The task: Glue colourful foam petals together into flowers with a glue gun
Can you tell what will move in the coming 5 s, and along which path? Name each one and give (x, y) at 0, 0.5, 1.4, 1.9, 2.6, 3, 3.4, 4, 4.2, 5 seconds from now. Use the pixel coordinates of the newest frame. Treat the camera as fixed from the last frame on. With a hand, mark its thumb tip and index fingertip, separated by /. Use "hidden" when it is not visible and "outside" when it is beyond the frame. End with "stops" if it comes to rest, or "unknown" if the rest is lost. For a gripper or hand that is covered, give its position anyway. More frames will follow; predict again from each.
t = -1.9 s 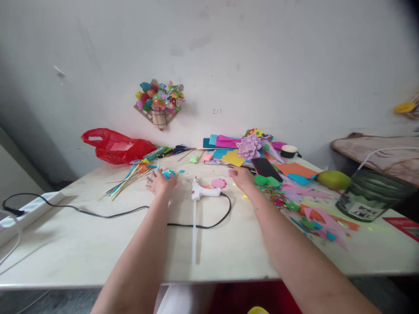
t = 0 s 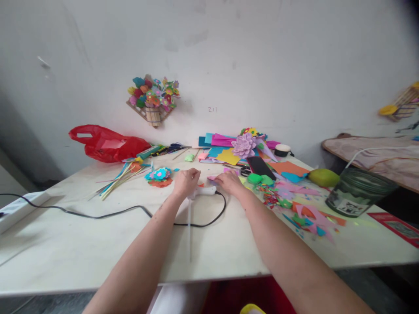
left hand: (199, 173)/(199, 175) (200, 173)/(199, 176) (196, 177)/(202, 173) (198, 176)/(202, 173) (199, 177)/(203, 174) (198, 178)/(203, 175) (201, 179)/(205, 176) (208, 182)/(213, 180) (210, 183)/(214, 180) (211, 183)/(217, 181)
right hand: (214, 180)/(215, 182) (217, 180)/(215, 180) (229, 169)/(228, 169) (213, 182)/(214, 181) (214, 182)/(212, 182) (216, 180)/(213, 182) (217, 181)/(214, 182) (220, 176)/(217, 177) stops

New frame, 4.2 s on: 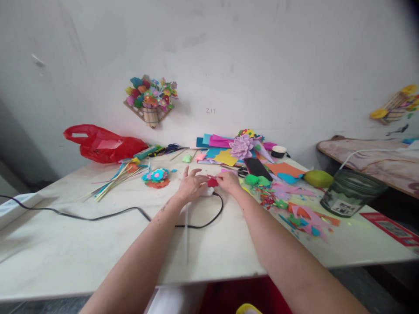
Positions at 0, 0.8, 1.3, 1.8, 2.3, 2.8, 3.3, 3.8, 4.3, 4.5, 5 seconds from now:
pink foam flower cutout: (212, 180) (212, 179) (212, 180) (214, 175) (207, 168) (206, 171) stops
left hand: (207, 184)/(212, 181) (209, 184)/(214, 182) (209, 184)/(214, 183) (209, 183)/(213, 183) (204, 171)/(201, 166) (201, 170)/(202, 175) (201, 170)/(202, 174) (206, 170)/(206, 176) (207, 174)/(205, 173) (205, 174)/(202, 174) (203, 172)/(200, 175)
right hand: (217, 177)/(214, 178) (216, 179)/(214, 179) (214, 176)/(213, 179) (219, 170)/(217, 174) (215, 167)/(213, 170) (213, 170)/(212, 174) (212, 172)/(210, 174) (211, 175)/(207, 171) (212, 168)/(214, 175) (218, 166)/(217, 174) (218, 173)/(218, 175)

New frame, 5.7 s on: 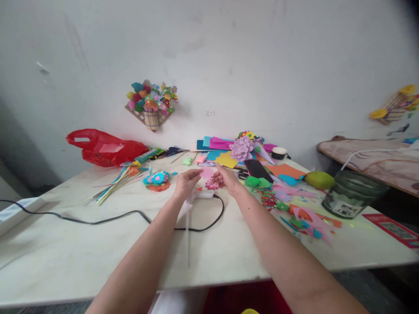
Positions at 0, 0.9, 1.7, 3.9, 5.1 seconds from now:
pink foam flower cutout: (207, 173) (205, 173) (204, 172) (213, 167) (215, 170)
pink foam flower cutout: (212, 182) (215, 182) (225, 183) stops
small clear bag of green decorations: (252, 182) (252, 182) hidden (252, 182) (246, 169)
left hand: (203, 176)/(203, 171) (205, 174)/(202, 176) (203, 173)/(201, 175) (216, 167)/(214, 167) (217, 171)/(216, 167)
right hand: (216, 164)/(213, 177) (209, 174)/(211, 181) (235, 183)/(238, 177) (250, 177)/(245, 173) (243, 170)/(243, 167)

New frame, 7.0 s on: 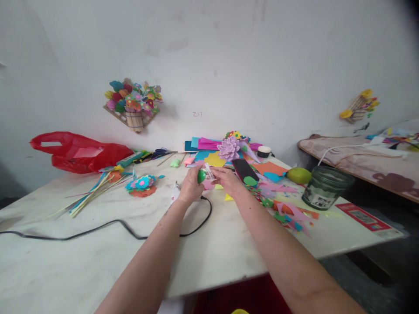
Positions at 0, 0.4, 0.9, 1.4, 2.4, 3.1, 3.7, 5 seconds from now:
left hand: (198, 184)/(204, 165) (198, 185)/(205, 166) (199, 186)/(206, 168) (200, 186)/(207, 169) (205, 182)/(205, 172) stops
right hand: (212, 171)/(209, 169) (212, 173)/(209, 169) (212, 175)/(208, 169) (213, 176)/(208, 175) (211, 177)/(210, 176) (209, 176)/(208, 176) stops

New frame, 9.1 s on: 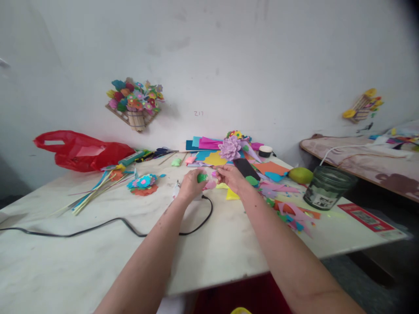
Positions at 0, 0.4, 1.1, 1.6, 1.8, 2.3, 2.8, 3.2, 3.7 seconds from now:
right hand: (217, 169)/(216, 169) (216, 170)/(216, 169) (218, 166)/(217, 170) (214, 174)/(211, 172) (212, 176)/(210, 175) (213, 177)/(210, 176) (213, 177)/(209, 175) (212, 180)/(208, 181) (214, 180)/(209, 182)

